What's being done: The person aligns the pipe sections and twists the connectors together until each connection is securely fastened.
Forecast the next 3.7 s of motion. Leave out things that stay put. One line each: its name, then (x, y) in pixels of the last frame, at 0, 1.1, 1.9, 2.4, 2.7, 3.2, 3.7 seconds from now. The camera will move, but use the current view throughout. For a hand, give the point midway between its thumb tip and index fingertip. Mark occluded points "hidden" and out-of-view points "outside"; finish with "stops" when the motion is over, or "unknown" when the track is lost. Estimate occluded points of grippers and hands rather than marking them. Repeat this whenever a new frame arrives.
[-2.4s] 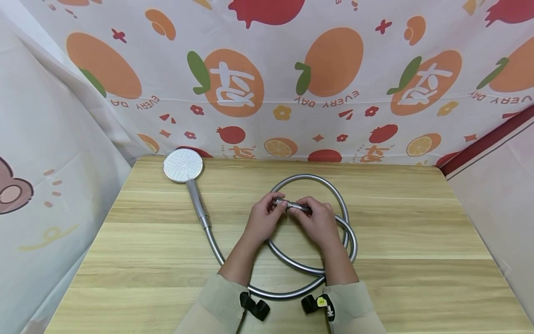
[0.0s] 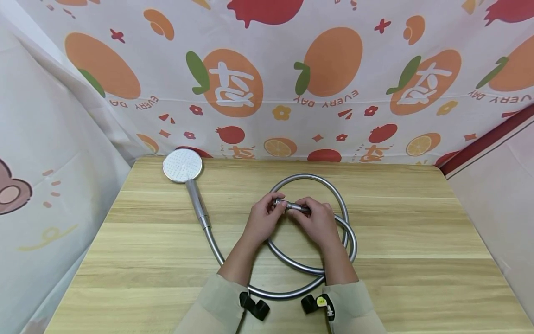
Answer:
small chrome valve connector: (279, 202) (279, 203) (312, 182) (350, 181) (355, 184) stops
left hand: (272, 201) (272, 200) (271, 200) (272, 201) (273, 202) (254, 193) (242, 188)
right hand: (278, 209) (278, 207) (314, 198) (340, 198) (341, 199) (337, 191) (294, 190)

